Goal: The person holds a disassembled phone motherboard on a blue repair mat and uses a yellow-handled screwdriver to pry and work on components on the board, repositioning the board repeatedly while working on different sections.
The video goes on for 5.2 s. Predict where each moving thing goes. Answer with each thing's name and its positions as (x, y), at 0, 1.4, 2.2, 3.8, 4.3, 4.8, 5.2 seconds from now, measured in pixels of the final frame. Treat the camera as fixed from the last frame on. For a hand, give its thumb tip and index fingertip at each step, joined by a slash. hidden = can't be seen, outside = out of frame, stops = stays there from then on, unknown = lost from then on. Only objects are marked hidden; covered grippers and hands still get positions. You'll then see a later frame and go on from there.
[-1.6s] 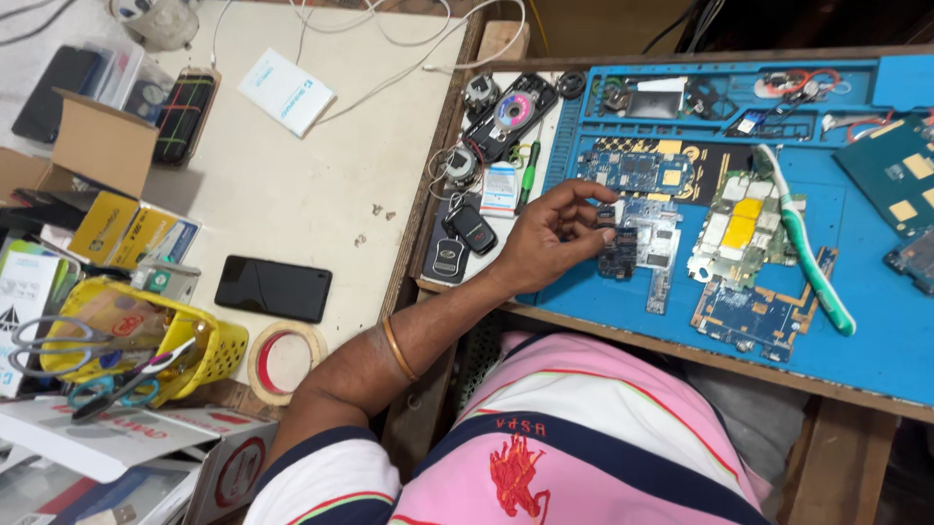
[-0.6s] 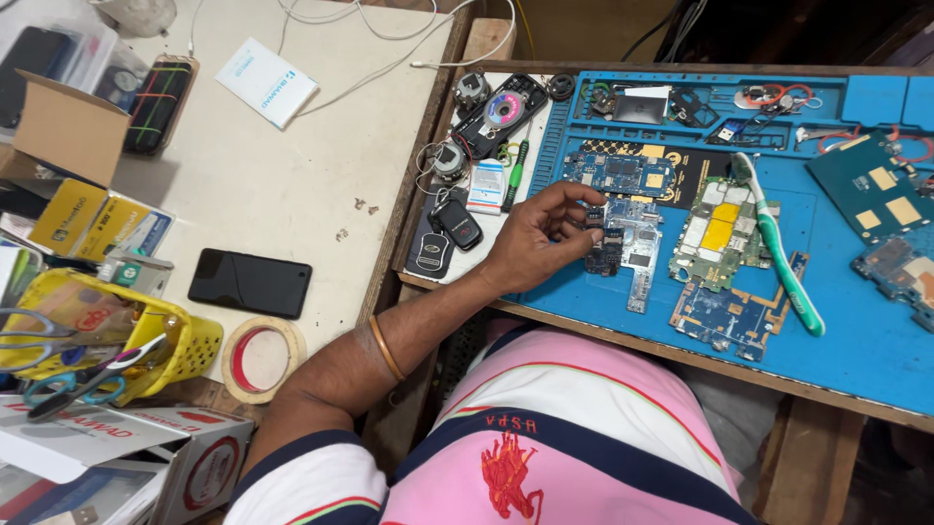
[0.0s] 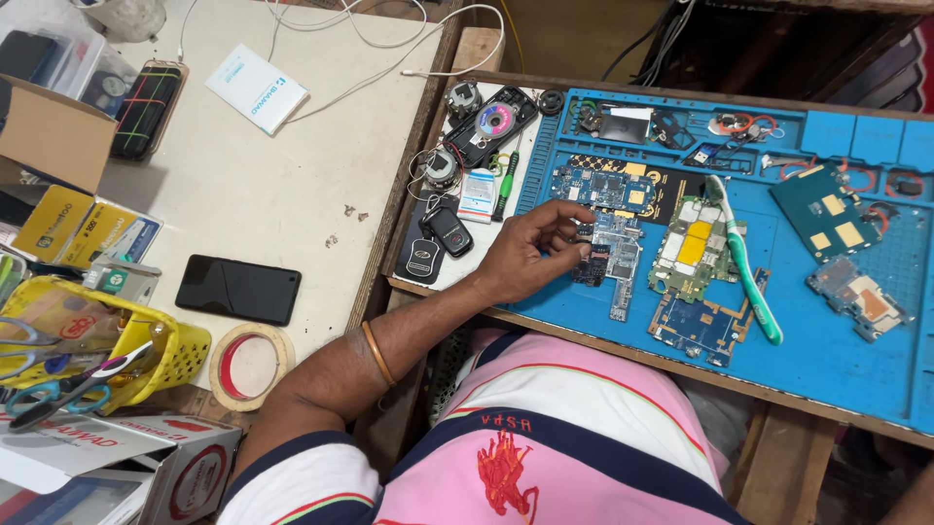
small dark blue phone motherboard: (591, 260) (549, 211) (551, 214) (555, 207) (544, 233) (567, 188) (573, 202)
yellow-handled screwdriver: hidden hidden hidden outside (853, 285) (738, 275) (647, 268)
left hand: (581, 253)/(588, 222) (528, 181)/(530, 146) (547, 205)/(551, 173) (546, 188)/(541, 159) (530, 223)/(523, 195) (555, 177)/(545, 133) (565, 193)/(569, 161)
right hand: (926, 407)/(906, 389) outside/(922, 386) outside (933, 267)/outside unknown

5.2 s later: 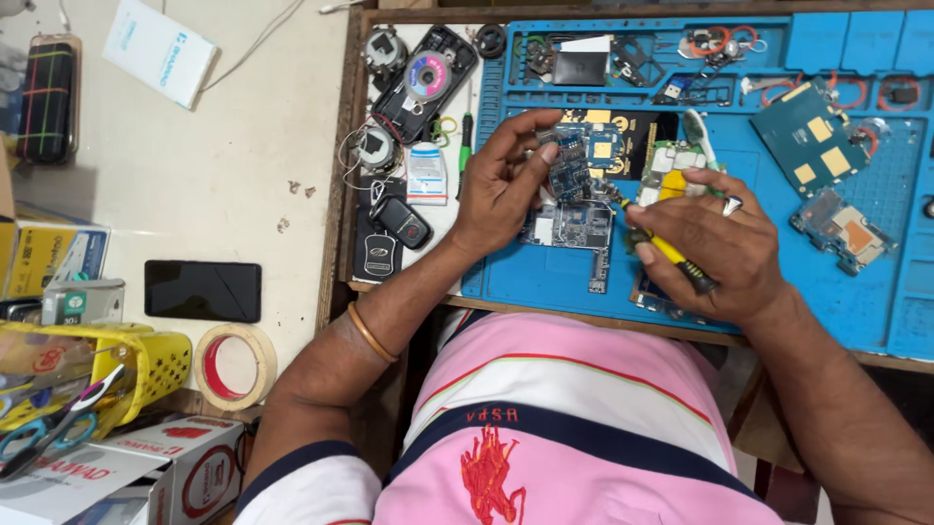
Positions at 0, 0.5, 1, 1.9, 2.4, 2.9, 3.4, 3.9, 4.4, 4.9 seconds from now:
small dark blue phone motherboard: (566, 165) (586, 187) (574, 177) (572, 171) (574, 165) (580, 166) (585, 171) (589, 171) (590, 178) (589, 181)
left hand: (555, 156)/(556, 114) (577, 192)/(577, 136) (568, 188)/(570, 126) (570, 189)/(569, 118) (571, 193)/(576, 123) (578, 207)/(578, 120) (578, 210)/(582, 119) (577, 207)/(585, 126) (581, 211)/(594, 139) (583, 215)/(598, 143)

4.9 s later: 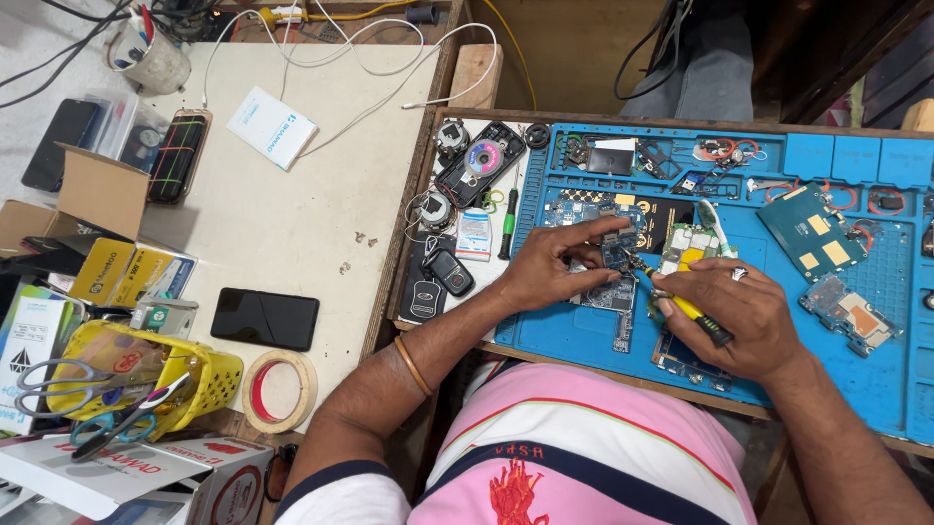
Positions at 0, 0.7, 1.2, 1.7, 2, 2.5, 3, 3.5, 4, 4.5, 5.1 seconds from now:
left hand: (611, 279)/(626, 218) (612, 278)/(626, 215) (612, 281)/(627, 220) (618, 290)/(628, 226) (618, 293)/(628, 231) (618, 295)/(630, 235) (618, 294)/(635, 236) (618, 292)/(633, 236) (617, 284)/(628, 224) (612, 259)/(621, 229) (607, 254)/(619, 226)

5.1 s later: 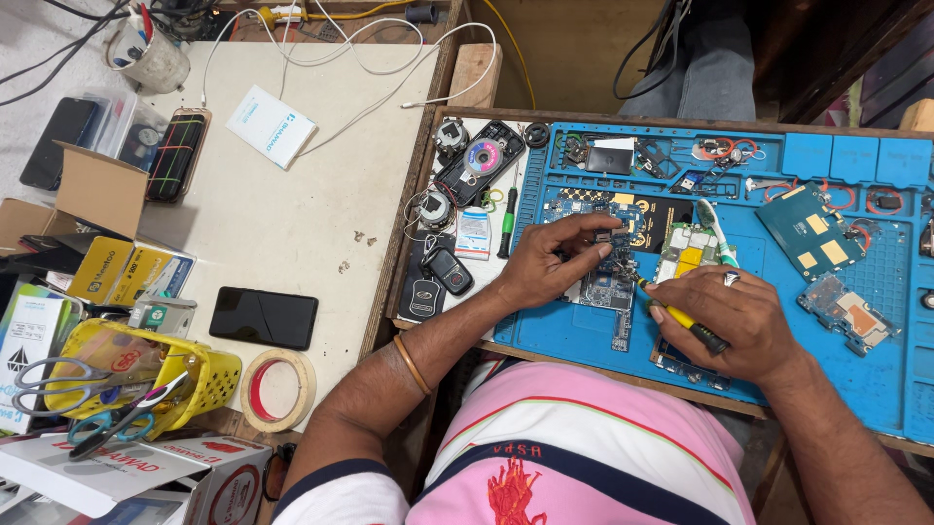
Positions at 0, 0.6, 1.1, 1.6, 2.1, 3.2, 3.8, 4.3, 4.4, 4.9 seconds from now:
left hand: (604, 253)/(617, 226) (606, 255)/(617, 218) (603, 254)/(603, 185) (604, 254)/(620, 216) (602, 247)/(618, 220) (613, 278)/(623, 220) (613, 281)/(623, 216) (615, 290)/(631, 230) stops

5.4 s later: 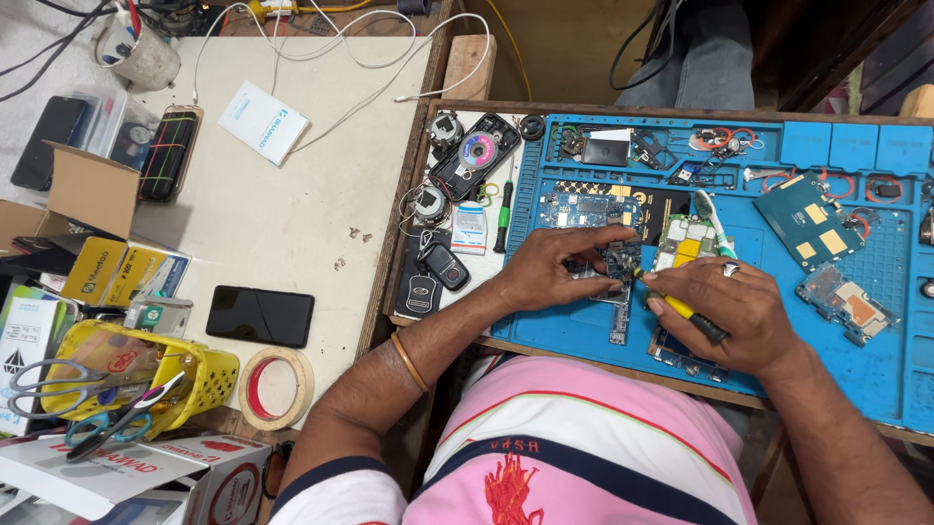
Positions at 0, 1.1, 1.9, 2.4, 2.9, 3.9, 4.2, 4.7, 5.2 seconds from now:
small dark blue phone motherboard: (620, 261) (613, 240) stops
yellow-handled screwdriver: (673, 303) (698, 289) (682, 292) (678, 299) (683, 301) (677, 300) (693, 298) (695, 297) (685, 295)
left hand: (613, 289)/(631, 230) (607, 275)/(618, 213) (611, 275)/(622, 221) (610, 274)/(618, 226) stops
right hand: (655, 306)/(650, 283) (676, 280)/(675, 268) (662, 290)/(664, 271) (659, 297)/(658, 278) (660, 298)/(660, 281) (656, 300)/(654, 280) (666, 293)/(666, 277) (672, 289)/(671, 277) (664, 293)/(665, 272)

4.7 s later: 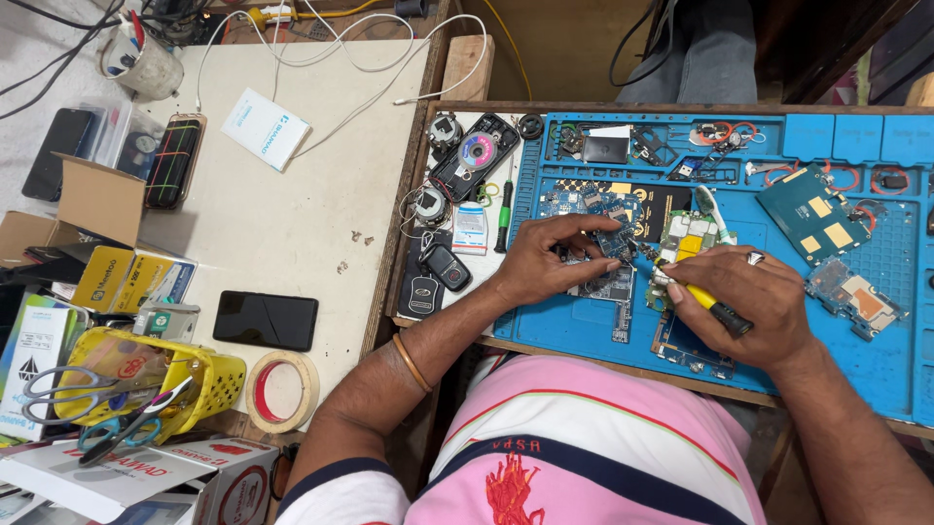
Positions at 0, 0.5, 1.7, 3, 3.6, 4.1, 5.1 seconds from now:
left hand: (609, 270)/(617, 228) (607, 267)/(613, 227) (606, 273)/(618, 238) (597, 253)/(613, 217) (599, 257)/(614, 222) (598, 255)/(613, 218) (600, 250)/(596, 176)

